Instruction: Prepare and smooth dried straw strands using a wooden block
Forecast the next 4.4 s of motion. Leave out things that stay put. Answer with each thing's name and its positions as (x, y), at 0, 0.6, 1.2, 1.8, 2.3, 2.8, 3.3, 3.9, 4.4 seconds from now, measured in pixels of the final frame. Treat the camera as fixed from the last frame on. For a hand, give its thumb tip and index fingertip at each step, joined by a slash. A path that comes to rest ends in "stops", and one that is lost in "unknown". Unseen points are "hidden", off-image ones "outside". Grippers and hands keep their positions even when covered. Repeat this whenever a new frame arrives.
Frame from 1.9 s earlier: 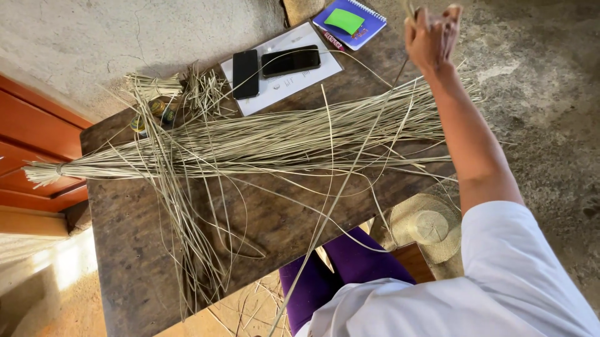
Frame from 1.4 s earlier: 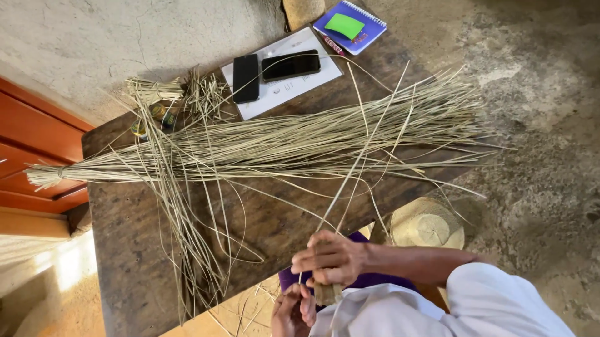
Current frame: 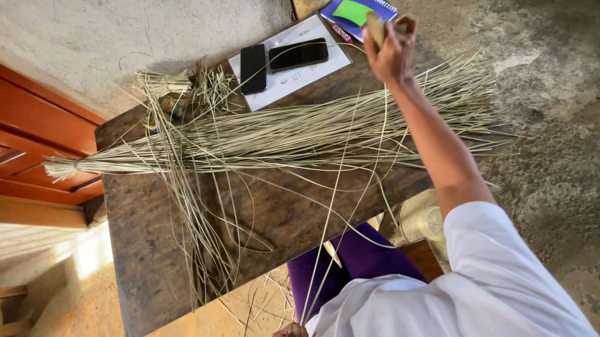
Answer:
wooden block: (376, 30) (366, 130) (332, 257) (333, 248) (338, 189) (380, 71) (382, 73) (314, 260) (299, 245)
split straw strand: (336, 192) (316, 192) (340, 170) (373, 172) (328, 217) (344, 185) (303, 198) (296, 185) (282, 188)
left hand: (302, 320)/(308, 335) (314, 300)/(325, 302) (312, 275)/(321, 277) (312, 268)/(321, 270) (311, 279)/(317, 285) (291, 313)/(301, 322) (300, 312)/(309, 319) (322, 284)/(335, 289) (319, 281)/(330, 290)
right hand: (364, 29)/(377, 34) (382, 121)/(358, 125) (317, 265)/(318, 260) (317, 254)/(324, 256) (326, 187)/(332, 185) (368, 74)/(377, 77) (372, 68)/(380, 77) (314, 272)/(332, 271) (306, 252)/(319, 253)

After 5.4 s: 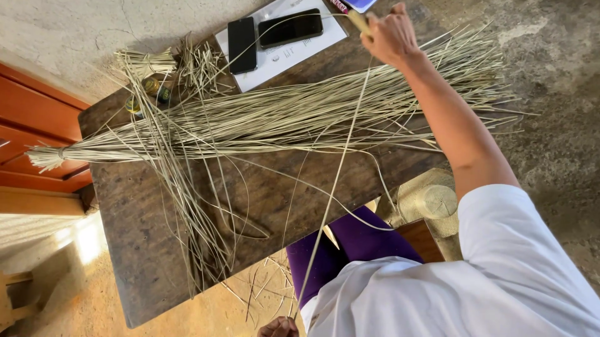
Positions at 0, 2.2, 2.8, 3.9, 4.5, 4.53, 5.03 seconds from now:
wooden block: (359, 22) (337, 29) (362, 50) stops
split straw strand: (337, 178) (331, 180) (280, 155) (310, 152) (357, 164) (357, 165) (357, 170)
left hand: (282, 324)/(295, 328) (304, 315)/(302, 304) (322, 255)/(322, 256) (332, 260)/(333, 260) (324, 307)/(322, 306) (324, 307)/(321, 306) (304, 316)/(307, 319)
right hand: (363, 33)/(369, 29) (333, 46)/(345, 40) (310, 244)/(317, 244) (323, 212)/(322, 214) (384, 46)/(383, 47) (385, 44)/(384, 45) (390, 49)/(391, 49)

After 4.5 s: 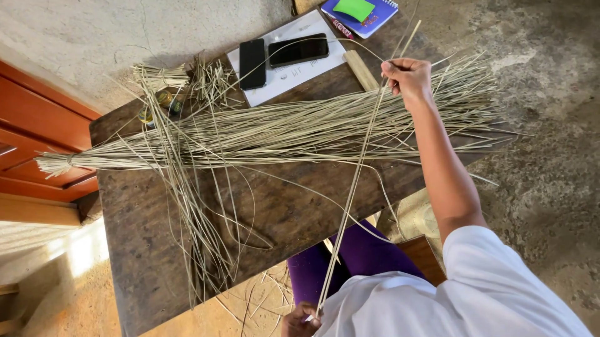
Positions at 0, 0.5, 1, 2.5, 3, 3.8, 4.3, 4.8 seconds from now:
split straw strand: (357, 176) (357, 180) (360, 182) (167, 199) (183, 189) (185, 183) stops
long curved straw strand: (319, 195) (319, 195) (319, 195) (319, 195) (319, 195) (319, 195) (313, 193) (354, 169)
left hand: (323, 318)/(320, 317) (304, 324)/(307, 328) (312, 331)/(312, 327) (182, 254)/(184, 253) (211, 256)/(209, 257) (220, 269)/(213, 272) (306, 193)/(303, 188) (291, 171)/(294, 168)
right hand: (384, 65)/(383, 66) (389, 70)/(389, 70) (395, 66)/(396, 66) (300, 84)/(297, 87) (263, 163)/(259, 161) (329, 77)/(325, 80) (313, 202)/(303, 164) (416, 152)/(395, 147)

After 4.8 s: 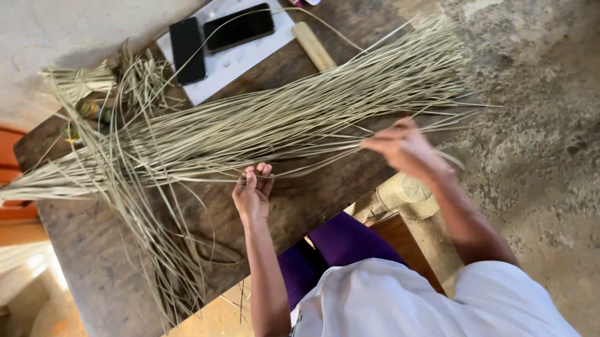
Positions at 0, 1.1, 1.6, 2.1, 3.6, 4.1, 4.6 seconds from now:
split straw strand: hidden (307, 89) (333, 118) (599, 57) (286, 215) (287, 218) (272, 220)
long curved straw strand: (314, 168) (416, 141) stops
left hand: (249, 173)/(252, 169) (280, 183)/(279, 173) (355, 132)/(348, 98) (340, 134)/(346, 134) (310, 262)/(316, 262) (302, 278)/(311, 289) (292, 290)/(314, 298)
right hand: (377, 146)/(353, 143) (369, 47)/(372, 52) (453, 116)/(454, 126) (578, 132)/outside (305, 251)/(308, 250) (297, 285)/(299, 264) (291, 306)/(279, 300)

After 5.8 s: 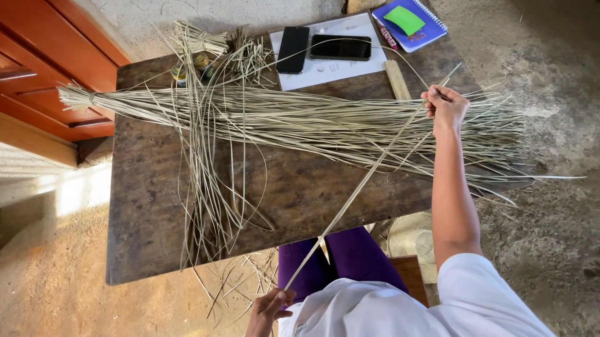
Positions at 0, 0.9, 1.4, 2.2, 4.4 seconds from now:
wooden block: (397, 81) (397, 81) (400, 57) (303, 237) (320, 235)
split straw strand: (364, 183) (300, 194) (310, 162) (343, 155) (368, 185)
left hand: (283, 293)/(294, 295) (284, 272)/(287, 265) (301, 245)/(302, 241) (314, 256)/(292, 246) (314, 280)/(307, 273)
right hand: (428, 90)/(429, 87) (418, 56)/(425, 43) (399, 80)/(410, 74) (301, 244)/(305, 244) (343, 208)/(338, 219)

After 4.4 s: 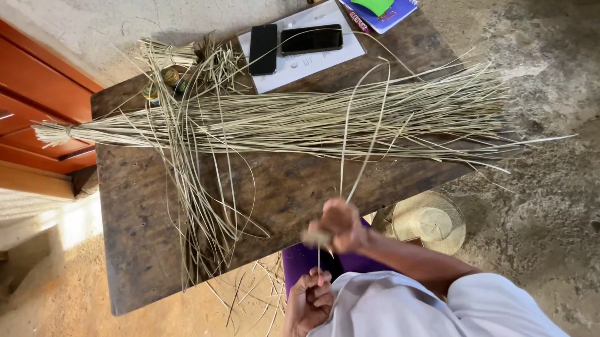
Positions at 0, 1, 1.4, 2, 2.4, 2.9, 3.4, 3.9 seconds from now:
wooden block: (316, 239) (292, 250) (283, 255) (289, 173) (331, 98) (352, 102) (377, 107) (404, 113)
split straw strand: (358, 178) (347, 156) (326, 171) (313, 204) (331, 175) (308, 171) (287, 168) (372, 197)
left hand: (320, 282)/(312, 275) (288, 313)/(275, 309) (308, 273)/(297, 271) (292, 296)/(271, 297) outside/(236, 332) unknown

